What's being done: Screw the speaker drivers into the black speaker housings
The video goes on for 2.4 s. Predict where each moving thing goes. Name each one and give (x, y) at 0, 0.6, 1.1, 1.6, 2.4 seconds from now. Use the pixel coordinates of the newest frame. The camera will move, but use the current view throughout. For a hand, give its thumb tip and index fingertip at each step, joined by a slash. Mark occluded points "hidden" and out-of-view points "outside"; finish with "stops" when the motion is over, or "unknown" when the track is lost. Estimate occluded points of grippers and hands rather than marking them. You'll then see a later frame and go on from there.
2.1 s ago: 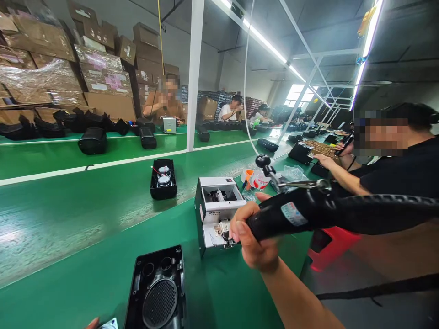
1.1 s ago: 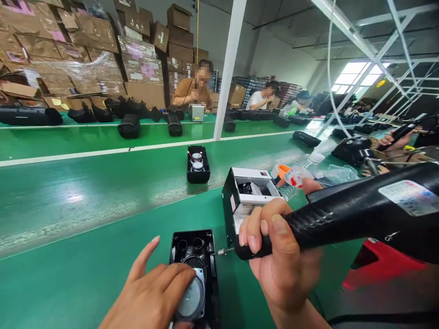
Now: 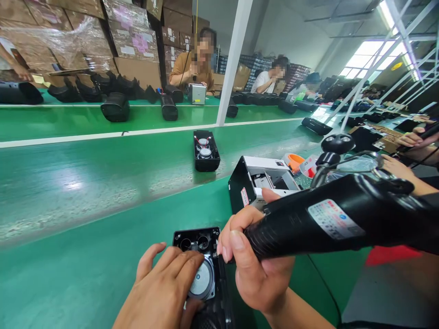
black electric screwdriver: (316, 221) (255, 205) (267, 214) (420, 189) (356, 282)
right hand: (230, 233)/(256, 199) (206, 233)/(226, 203) (224, 237)/(239, 227) (311, 199)/(343, 178) (256, 268)/(286, 226)

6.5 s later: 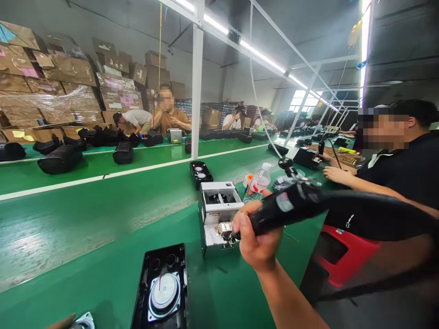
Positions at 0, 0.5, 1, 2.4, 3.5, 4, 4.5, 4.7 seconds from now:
black electric screwdriver: (280, 210) (264, 216) (245, 232) (233, 250) (292, 214) (250, 211) (248, 292) (245, 286)
silver speaker driver: hidden hidden outside outside hidden (171, 328) (172, 328) outside
right hand: (241, 211)/(253, 199) (238, 228)/(247, 212) (212, 238)/(237, 202) (176, 297)/(178, 275) (236, 226)/(252, 208) (227, 221)/(239, 212) (218, 314)/(228, 278) (209, 300)/(229, 251)

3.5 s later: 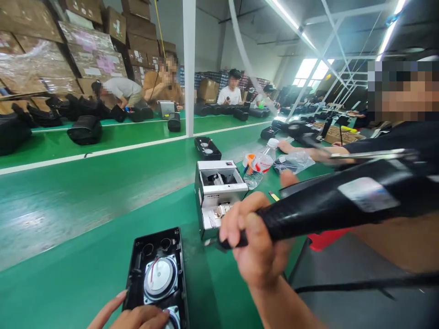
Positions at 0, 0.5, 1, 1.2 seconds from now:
black electric screwdriver: (326, 205) (259, 197) (266, 315) (260, 302)
right hand: (242, 218)/(266, 195) (229, 209)/(243, 198) outside/(235, 288) (209, 311)/(235, 250)

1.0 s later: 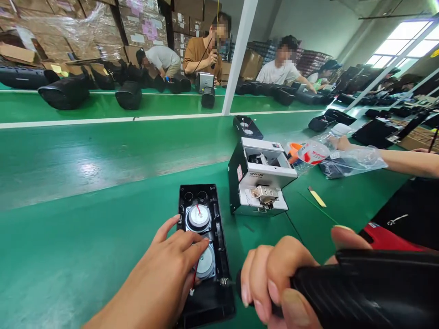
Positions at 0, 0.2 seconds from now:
black electric screwdriver: (367, 292) (350, 278)
right hand: (295, 292)/(311, 256) (271, 267)/(308, 222)

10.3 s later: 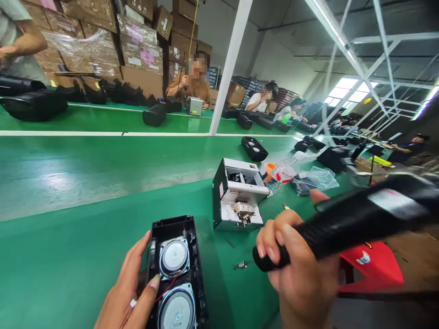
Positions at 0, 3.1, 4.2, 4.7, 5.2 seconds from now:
black electric screwdriver: (353, 219) (359, 212) (335, 194) (322, 196) (338, 262)
right hand: (280, 219)/(306, 195) (289, 207)/(332, 185) (280, 192)/(316, 174) (263, 198)/(285, 183) (298, 252)/(317, 224)

